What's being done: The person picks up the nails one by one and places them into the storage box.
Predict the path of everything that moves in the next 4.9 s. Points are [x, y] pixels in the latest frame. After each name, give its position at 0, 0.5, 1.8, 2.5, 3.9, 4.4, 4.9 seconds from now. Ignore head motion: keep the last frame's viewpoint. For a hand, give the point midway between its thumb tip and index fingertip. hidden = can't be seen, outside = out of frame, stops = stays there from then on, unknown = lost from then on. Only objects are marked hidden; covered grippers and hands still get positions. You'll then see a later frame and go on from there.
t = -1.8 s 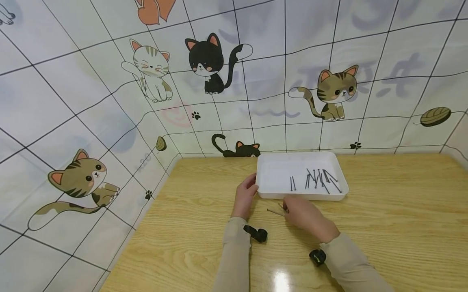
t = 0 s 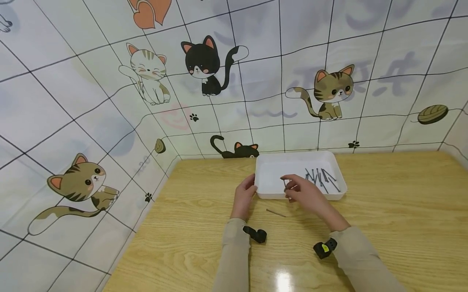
right hand: [285, 184] [287, 175] [288, 175] [288, 177] [285, 171] [287, 176] [290, 180]

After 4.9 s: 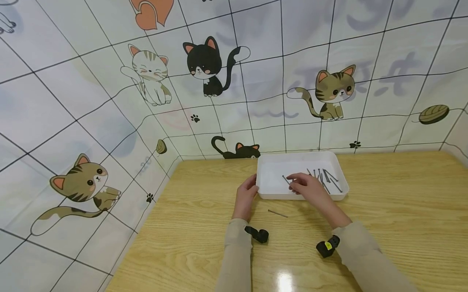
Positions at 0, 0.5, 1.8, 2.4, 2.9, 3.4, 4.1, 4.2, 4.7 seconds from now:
metal nail: [278, 213] [278, 213] [278, 213] [278, 213] [273, 218] [274, 224] [276, 221] stops
right hand: [291, 181] [294, 182] [289, 203] [285, 211] [280, 220] [284, 221] [286, 222] [282, 220] [274, 223]

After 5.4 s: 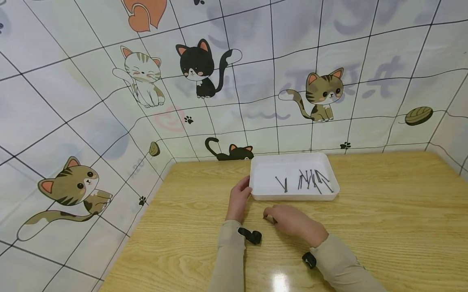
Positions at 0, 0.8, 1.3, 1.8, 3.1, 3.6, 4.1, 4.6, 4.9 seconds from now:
metal nail: [269, 221] [268, 218] [268, 218] [268, 215] hidden hidden [283, 207] [281, 201] [278, 186]
right hand: [274, 221] [272, 218] [265, 215] [269, 215] [277, 216] [279, 215] [286, 208] [282, 200] [279, 184]

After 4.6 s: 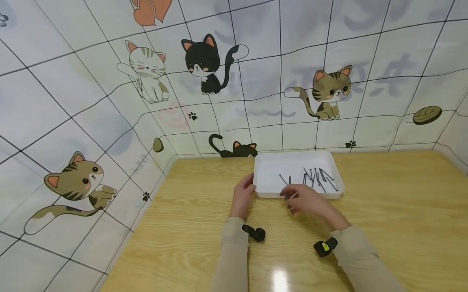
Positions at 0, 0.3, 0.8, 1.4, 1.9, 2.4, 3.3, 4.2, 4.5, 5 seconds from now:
metal nail: [286, 200] [283, 184] [280, 177] [278, 183] stops
right hand: [286, 198] [284, 182] [282, 172] [279, 176] [279, 178] [280, 179] [282, 173] [336, 179] [340, 179] [338, 182]

